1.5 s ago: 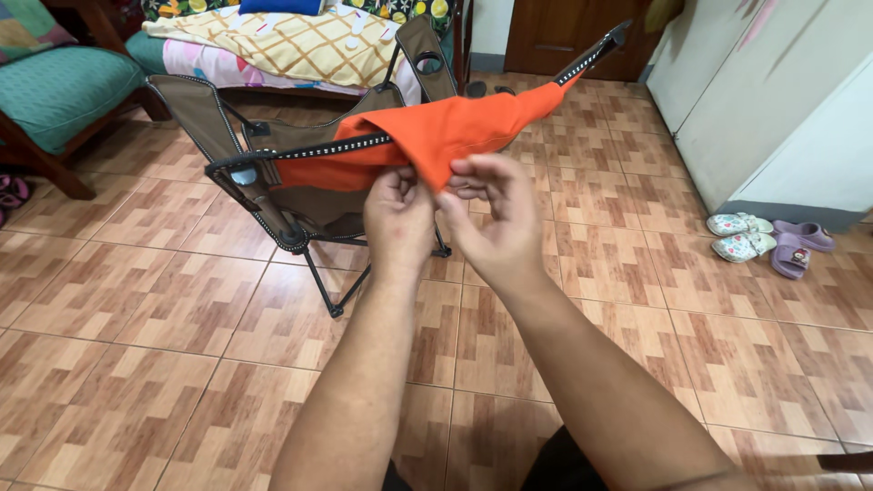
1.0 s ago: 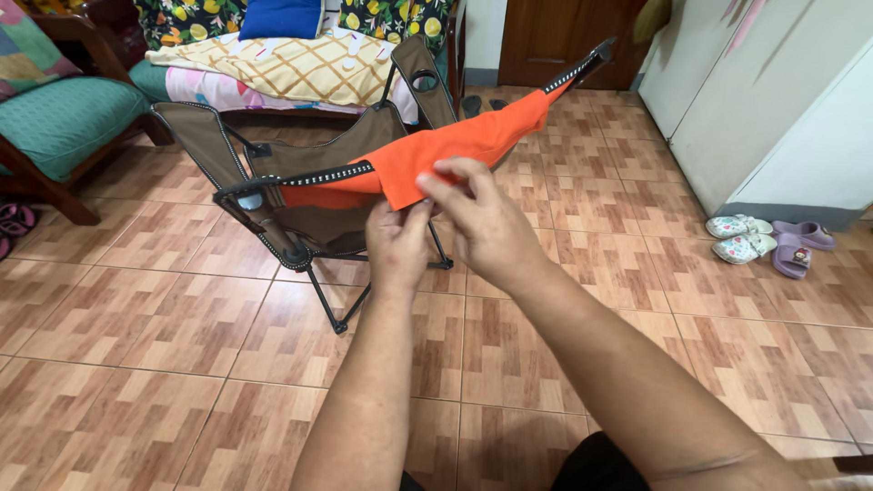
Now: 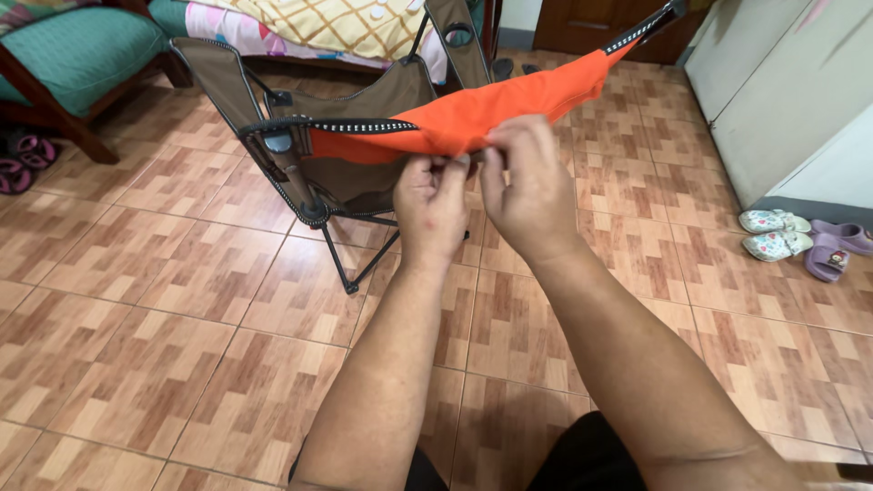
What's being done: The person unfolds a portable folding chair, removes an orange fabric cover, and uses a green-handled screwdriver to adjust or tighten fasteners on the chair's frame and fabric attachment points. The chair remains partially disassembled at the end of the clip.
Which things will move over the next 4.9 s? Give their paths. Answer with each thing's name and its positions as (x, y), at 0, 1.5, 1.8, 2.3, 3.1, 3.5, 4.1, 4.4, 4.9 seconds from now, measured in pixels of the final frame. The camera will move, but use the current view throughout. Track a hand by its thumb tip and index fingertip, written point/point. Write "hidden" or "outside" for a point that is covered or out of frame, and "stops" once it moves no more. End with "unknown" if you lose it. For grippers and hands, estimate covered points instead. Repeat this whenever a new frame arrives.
orange fabric headrest cover with logo: (502, 106) (690, 184) (582, 285) (585, 405) outside outside outside outside outside
left hand: (462, 152)/(462, 147) (445, 162)/(463, 168) (566, 283)/(535, 228) (550, 324)/(554, 328) (561, 416)/(565, 415) (701, 476)/(662, 479) outside outside outside
right hand: (492, 147)/(496, 137) (674, 157)/(681, 153) (630, 226)/(629, 222) (627, 341)/(630, 342) outside outside outside outside outside

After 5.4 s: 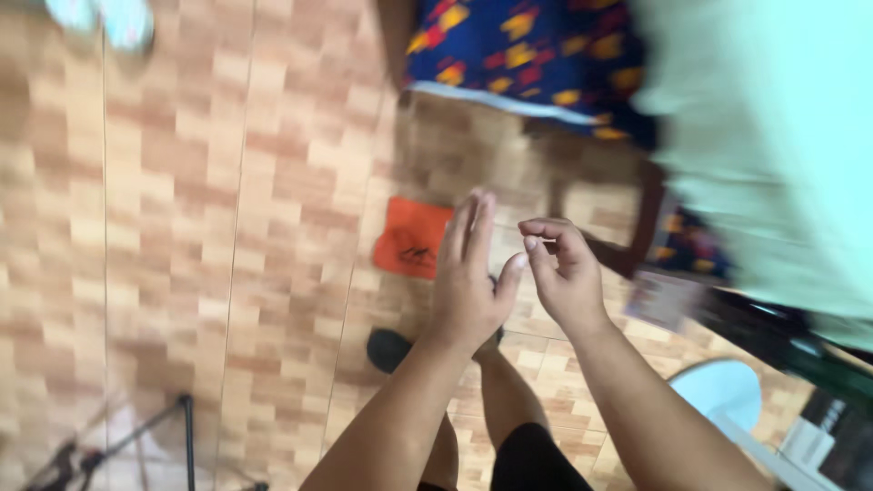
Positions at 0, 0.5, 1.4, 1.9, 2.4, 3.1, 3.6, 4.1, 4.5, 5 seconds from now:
brown and orange folding camping chair: (130, 450) (130, 450) (130, 450) (130, 450) (130, 450) (130, 450) outside outside outside outside
right hand: (529, 242)/(530, 229) outside outside outside outside outside outside outside outside outside

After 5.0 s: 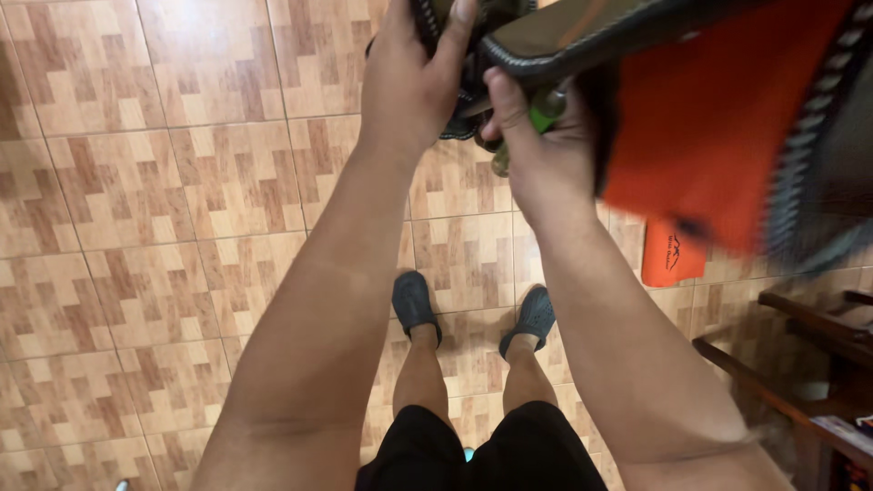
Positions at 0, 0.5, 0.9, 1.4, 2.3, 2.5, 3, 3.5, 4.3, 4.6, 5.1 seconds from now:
brown and orange folding camping chair: (614, 75) (607, 70) hidden hidden hidden hidden hidden hidden hidden (468, 128) (403, 16)
green-handled screwdriver: (546, 109) (537, 105) (493, 221) (304, 434) outside outside outside (522, 451) (531, 322) (563, 257) (597, 214)
teal plastic chair: (341, 490) (341, 490) (341, 490) (341, 490) outside outside outside (332, 490) (492, 311) stops
left hand: (470, 2)/outside (451, 23)/outside (416, 182)/(371, 141) (248, 487)/(233, 472) outside outside outside outside (506, 363)/(429, 323) (473, 187)/(389, 138) (453, 81)/(430, 45)
right hand: (496, 74)/(500, 73) (494, 87)/(513, 39) (460, 218)/(466, 203) (295, 465)/(282, 455) outside outside outside (479, 440)/(481, 419) (537, 344)/(517, 300) (585, 268)/(545, 245) (616, 231)/(593, 197)

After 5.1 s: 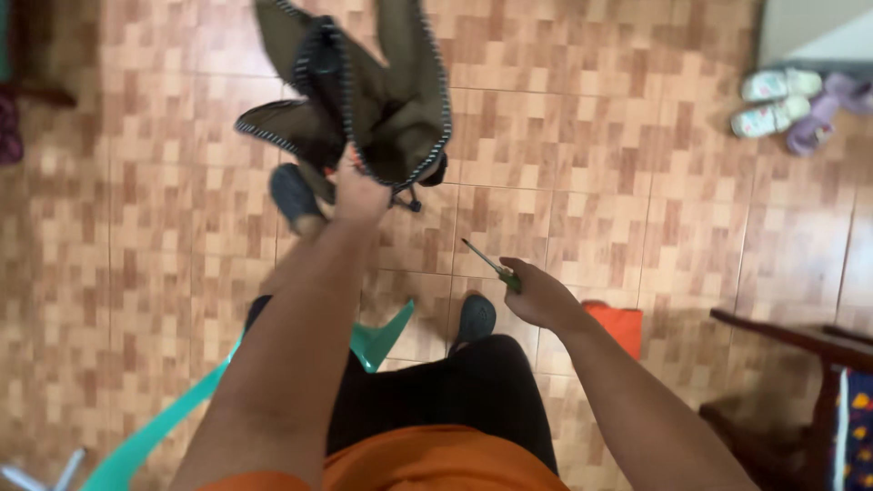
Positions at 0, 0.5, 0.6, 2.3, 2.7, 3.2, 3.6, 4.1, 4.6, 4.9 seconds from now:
brown and orange folding camping chair: (362, 102) (386, 78) (375, 103) outside outside outside (62, 360) (146, 315) (222, 278) (249, 264)
green-handled screwdriver: (503, 274) (435, 245) (420, 244) (360, 303) (356, 284) (367, 282) (363, 289) (384, 284) (340, 297) (358, 292)
small metal screw: hidden hidden hidden hidden (289, 175) (289, 175) (285, 185) (300, 176) (261, 191) (272, 191)
left hand: (396, 149)/(386, 123) (404, 147)/(419, 140) (407, 157)/(417, 152) (307, 185)/(333, 156) (309, 175)/(301, 112) (311, 179)/(307, 116) (311, 185)/(315, 119) (318, 182)/(297, 106) (328, 170)/(307, 96) (323, 173)/(311, 98)
right hand: (513, 291)/(506, 261) (433, 255)/(431, 235) (418, 254)/(420, 248) (355, 327)/(369, 303) (351, 318)/(370, 290) (362, 315)/(382, 286) (359, 320)/(377, 292) (378, 311)/(392, 295) (341, 310)/(348, 309) (355, 324)/(371, 315)

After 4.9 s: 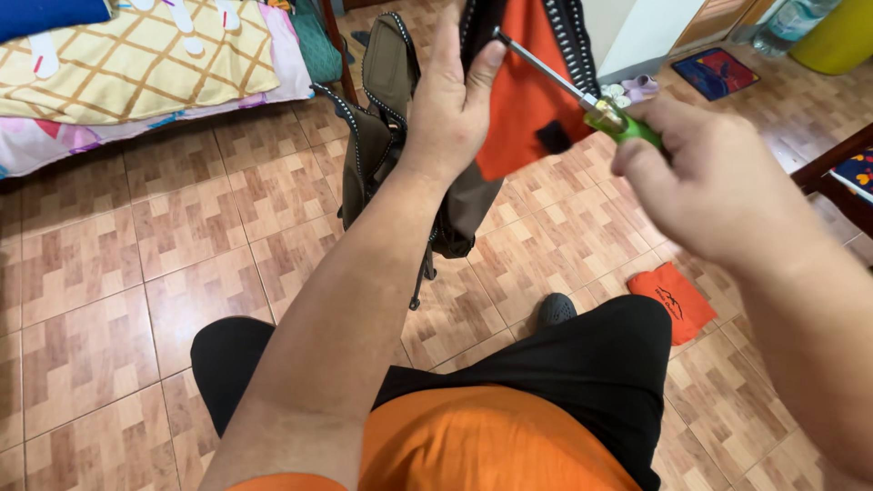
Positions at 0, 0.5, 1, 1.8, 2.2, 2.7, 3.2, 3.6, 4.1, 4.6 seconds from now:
brown and orange folding camping chair: (464, 184) (464, 176) (445, 131) (477, 177) (482, 175) (478, 177) (471, 178) stops
left hand: (499, 48)/outside (501, 42)/outside (422, 201)/(391, 154) (494, 45)/outside (489, 48)/(484, 13) (487, 53)/(482, 15) (489, 48)/(478, 17) (490, 53)/(476, 17) stops
right hand: (620, 145)/(620, 139) (624, 146)/(637, 87) (638, 153)/(633, 106) (619, 171)/(624, 107) (622, 157)/(634, 106) (603, 153)/(618, 111) (595, 150)/(613, 111) (600, 140)/(619, 102) (617, 142)/(636, 108) (612, 129)/(624, 112)

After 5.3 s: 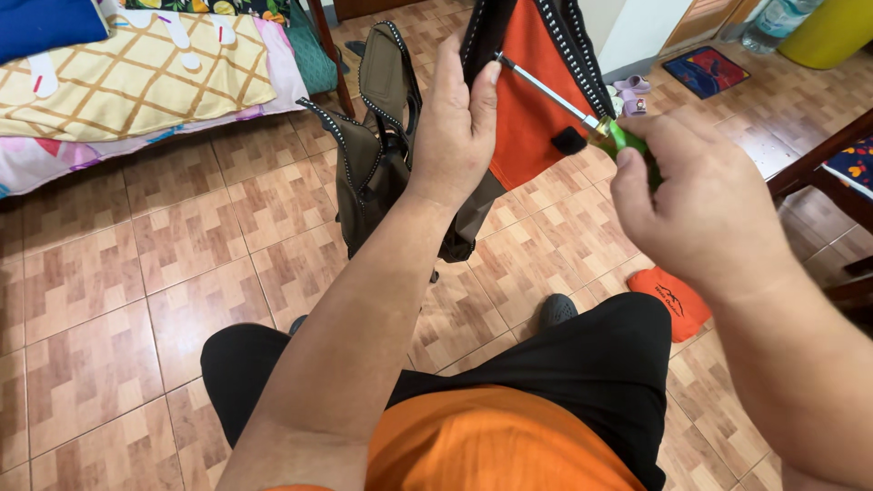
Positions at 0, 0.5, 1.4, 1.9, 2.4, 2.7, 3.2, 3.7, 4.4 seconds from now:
green-handled screwdriver: (604, 132) (607, 128) (608, 138) (612, 138) (607, 136) (606, 132) (608, 123) (634, 134) (644, 345)
left hand: (493, 69)/(480, 27) (494, 70)/(481, 26) (497, 71)/(482, 27) (500, 85)/(511, 50) (491, 62)/(506, 47) (488, 64)/(505, 44) (487, 55)/(500, 33) (512, 53)/(502, 36) (598, 327)/(603, 276)
right hand: (621, 152)/(625, 126) (614, 162)/(632, 120) (626, 164)/(627, 127) (627, 173)/(639, 123) (623, 175)/(644, 133) (626, 168)/(641, 133) (647, 155)/(631, 130) (655, 149)/(656, 129) (609, 344)/(607, 324)

